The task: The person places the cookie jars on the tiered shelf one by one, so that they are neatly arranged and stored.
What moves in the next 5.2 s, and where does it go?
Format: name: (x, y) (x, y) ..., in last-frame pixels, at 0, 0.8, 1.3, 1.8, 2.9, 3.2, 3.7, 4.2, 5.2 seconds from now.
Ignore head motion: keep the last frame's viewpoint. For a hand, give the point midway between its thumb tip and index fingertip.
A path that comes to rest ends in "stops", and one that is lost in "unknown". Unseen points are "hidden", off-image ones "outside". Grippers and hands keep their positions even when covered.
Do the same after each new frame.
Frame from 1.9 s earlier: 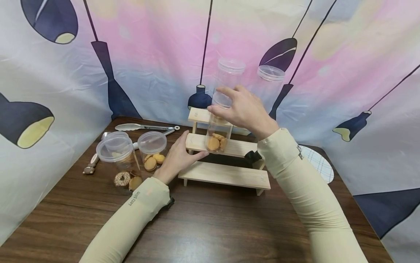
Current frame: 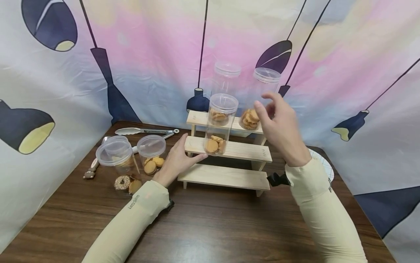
right hand: (253, 99) (276, 138) (266, 145) (263, 146) stops

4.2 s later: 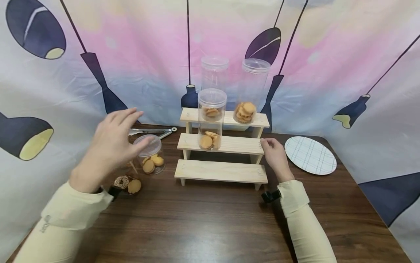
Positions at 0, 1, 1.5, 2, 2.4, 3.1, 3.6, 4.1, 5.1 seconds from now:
tall clear jar with sprinkled ring cookie: (125, 176) (121, 169) (120, 170) (120, 170) (120, 170) (131, 175) (172, 168) (206, 164) (246, 137)
left hand: (142, 126) (120, 150) (119, 155) (119, 155) (119, 155) (131, 158) (175, 153) (212, 149) (256, 125)

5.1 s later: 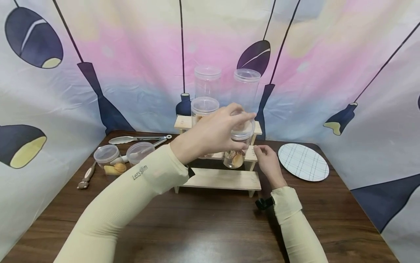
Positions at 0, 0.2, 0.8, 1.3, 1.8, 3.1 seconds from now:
tall clear jar with sprinkled ring cookie: (238, 143) (238, 141) (241, 133) stops
left hand: (247, 131) (247, 128) (251, 119) (251, 116) (249, 110) unknown

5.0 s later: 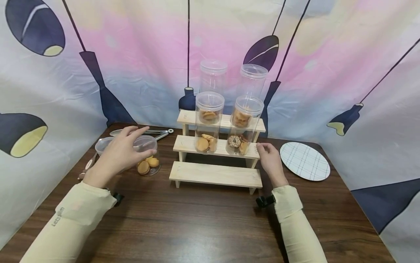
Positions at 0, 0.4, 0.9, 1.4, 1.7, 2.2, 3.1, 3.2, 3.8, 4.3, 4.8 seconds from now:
short clear jar of round cookies: (147, 155) (147, 155) (148, 155) (148, 155) (148, 155) (147, 156) (148, 154) (148, 153) (155, 151) (168, 156) (189, 156)
left hand: (147, 138) (148, 141) (147, 143) (146, 146) (146, 147) (146, 147) (146, 145) (146, 145) (154, 144) (168, 149) (189, 149)

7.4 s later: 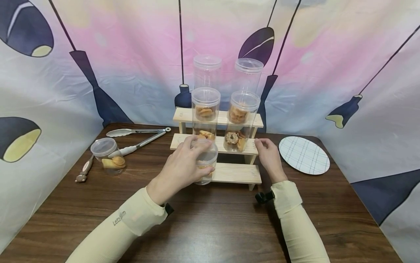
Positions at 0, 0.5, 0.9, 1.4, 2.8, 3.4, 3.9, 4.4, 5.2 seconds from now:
left hand: (208, 156) (208, 156) (207, 152) (163, 136) (110, 145) (110, 146) stops

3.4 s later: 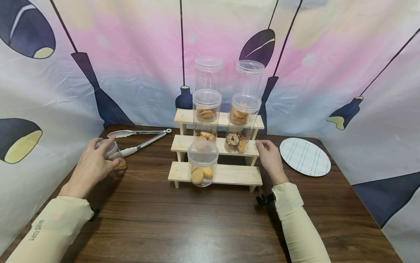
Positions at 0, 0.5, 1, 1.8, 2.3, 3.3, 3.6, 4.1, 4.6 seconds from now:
small clear jar of yellow biscuits: (112, 156) (112, 156) (112, 157) (114, 157) (121, 158) (151, 173) (166, 179) (190, 188) (220, 184)
left hand: (111, 147) (111, 147) (111, 147) (114, 147) (122, 148) (154, 165) (170, 174) (195, 185) (227, 184)

